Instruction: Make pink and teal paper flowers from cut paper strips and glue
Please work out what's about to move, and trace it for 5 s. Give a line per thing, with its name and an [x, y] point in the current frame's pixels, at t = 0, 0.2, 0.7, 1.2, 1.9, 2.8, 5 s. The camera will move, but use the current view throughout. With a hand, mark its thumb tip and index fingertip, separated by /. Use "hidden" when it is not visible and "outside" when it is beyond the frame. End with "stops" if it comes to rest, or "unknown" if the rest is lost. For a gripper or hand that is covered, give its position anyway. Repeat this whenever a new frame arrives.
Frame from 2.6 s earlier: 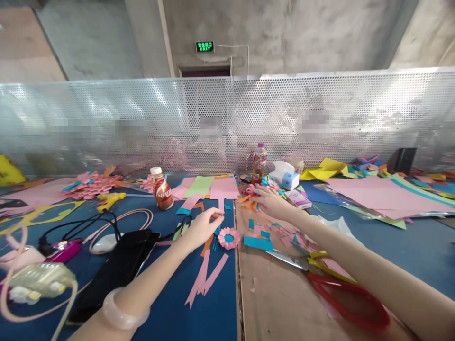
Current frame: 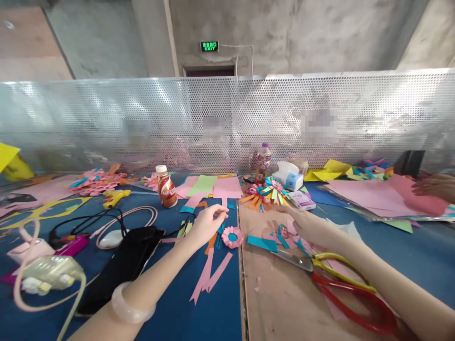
pink paper flower with teal centre: [232, 237] [232, 237] [232, 237] [231, 242] [230, 244] [261, 238] [254, 254]
left hand: [225, 214]/[230, 213] [225, 213]/[230, 212] [230, 225]/[228, 227] [231, 229]/[226, 232] [229, 230]/[224, 233] [254, 240]/[252, 236] [181, 189]/[169, 183]

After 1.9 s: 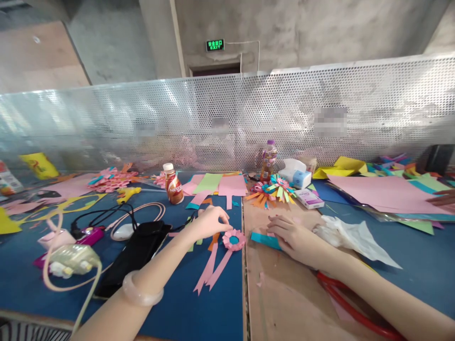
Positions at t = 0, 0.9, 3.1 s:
pink paper flower with teal centre: [233, 240] [263, 234] [256, 249]
left hand: [232, 226]/[227, 229] [256, 236]/[254, 231] [187, 186]/[175, 180]
right hand: [276, 236]/[265, 236] [262, 242]/[260, 233] [264, 236]/[257, 222]

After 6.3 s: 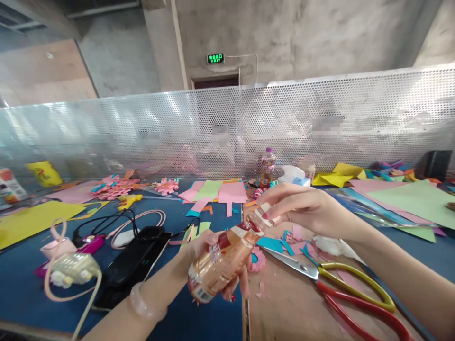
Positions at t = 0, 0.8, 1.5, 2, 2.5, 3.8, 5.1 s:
small red-labelled drink bottle: [223, 259] [266, 293] hidden hidden [291, 292] [245, 226] [242, 217]
white bottle cap: [264, 214] [268, 196] hidden hidden [276, 200] [271, 211] [263, 206]
left hand: [221, 239]/[248, 265] [281, 291]/[297, 294] unknown
right hand: [279, 215]/[270, 221] [271, 203]/[264, 203] unknown

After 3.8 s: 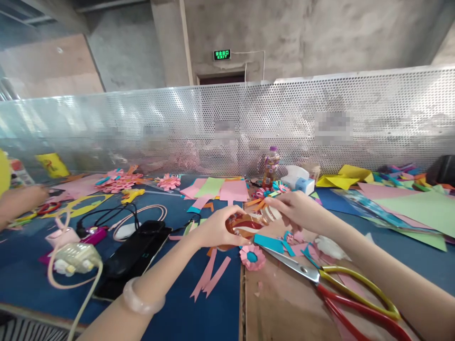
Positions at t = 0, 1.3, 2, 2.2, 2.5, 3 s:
small red-labelled drink bottle: [245, 224] [244, 215] [233, 204] [237, 208] [232, 201] [252, 173]
white bottle cap: [273, 211] [264, 206] [246, 188] [250, 190] [254, 173] [258, 157]
left hand: [250, 244]/[249, 221] [246, 233]/[247, 212] [240, 220]/[234, 199] [244, 223]/[241, 204] [239, 213]/[230, 198] [247, 241]/[243, 237]
right hand: [266, 202]/[278, 218] [266, 206]/[265, 206] [245, 197]/[247, 204] [246, 179]/[240, 187] [235, 178]/[243, 192] [249, 169]/[255, 170]

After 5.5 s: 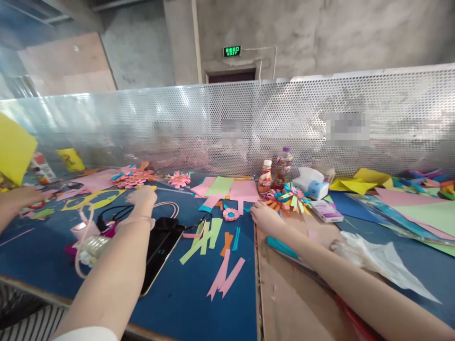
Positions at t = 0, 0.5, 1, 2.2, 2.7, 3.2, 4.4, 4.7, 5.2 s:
yellow hot glue gun: hidden hidden hidden [267, 196] [292, 209] [301, 217] [310, 219] [309, 220] [303, 217]
right hand: [252, 214]/[252, 216] [253, 213]/[252, 214] [246, 202]/[241, 205] [264, 208]/[259, 208] [273, 215]/[279, 218] [281, 217]/[279, 218] [288, 219]/[286, 221] [287, 220]/[285, 222] [284, 221]/[280, 224]

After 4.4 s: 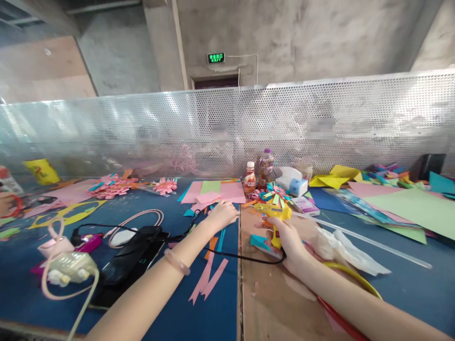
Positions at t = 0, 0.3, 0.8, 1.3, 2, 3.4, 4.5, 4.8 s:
yellow hot glue gun: [277, 217] [277, 217] [272, 215] [263, 222] [277, 212] [277, 213] [272, 214] [272, 215]
small teal paper leaf: hidden hidden hidden [227, 207] [242, 211] hidden [255, 227] hidden
left hand: [236, 217]/[236, 218] [238, 217]/[237, 219] [229, 203]/[232, 202] [223, 202]/[224, 201] [238, 214]/[234, 210] [254, 228]/[253, 227] [253, 225]/[256, 221] [253, 228]/[257, 224]
right hand: [266, 218]/[266, 221] [266, 220]/[266, 221] [263, 221]/[261, 224] [254, 228]/[254, 236] [260, 218]/[261, 222] [258, 221]/[260, 223] [259, 224]/[257, 220] [257, 225]/[257, 220]

